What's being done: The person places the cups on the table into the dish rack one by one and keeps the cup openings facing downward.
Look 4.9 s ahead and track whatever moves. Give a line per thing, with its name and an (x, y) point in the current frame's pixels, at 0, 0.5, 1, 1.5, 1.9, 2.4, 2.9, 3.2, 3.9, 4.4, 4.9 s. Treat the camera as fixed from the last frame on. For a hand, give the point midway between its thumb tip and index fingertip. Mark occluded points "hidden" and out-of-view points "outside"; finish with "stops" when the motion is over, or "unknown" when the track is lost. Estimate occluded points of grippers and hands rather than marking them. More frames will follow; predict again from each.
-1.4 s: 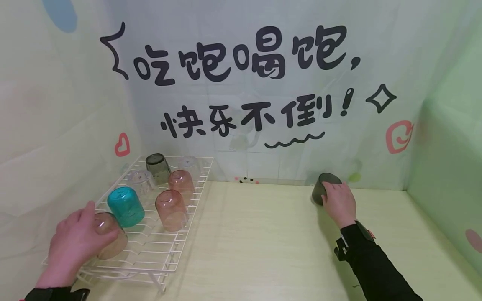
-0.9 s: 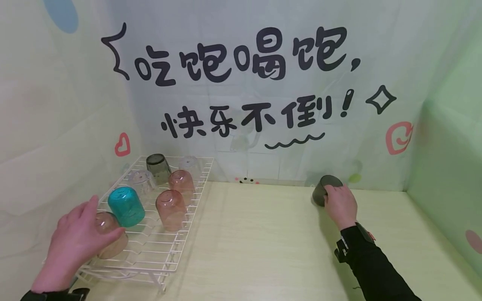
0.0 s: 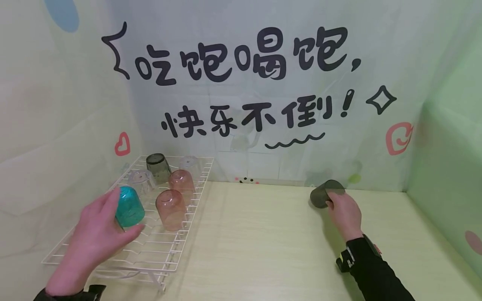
dark gray translucent cup: (326, 194) (323, 194) (315, 192) (304, 191) (296, 189) (285, 192) (276, 194) (272, 195) (258, 201) (255, 202) (254, 203)
left hand: (137, 206) (145, 200) (153, 200) (161, 197) (171, 196) (188, 198) (201, 200) (209, 200) (234, 200) (241, 201) (241, 201)
right hand: (320, 199) (318, 201) (311, 199) (302, 199) (294, 199) (285, 204) (278, 206) (276, 209) (266, 214) stops

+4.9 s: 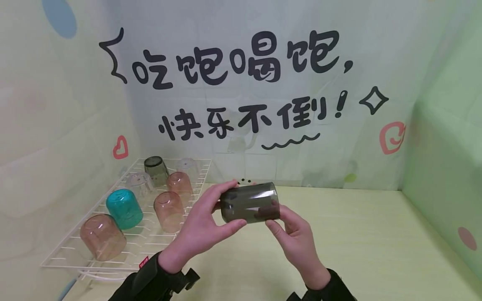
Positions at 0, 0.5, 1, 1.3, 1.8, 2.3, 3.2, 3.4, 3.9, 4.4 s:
dark gray translucent cup: (249, 203) (245, 202) (238, 197) (232, 197) (211, 198) (195, 199) (165, 215) (161, 218) (154, 225) (150, 232)
left hand: (237, 201) (234, 199) (229, 194) (221, 195) (203, 194) (189, 193) (166, 206) (162, 208) (155, 213) (152, 220)
right hand: (262, 213) (268, 209) (274, 205) (276, 208) (278, 216) unknown

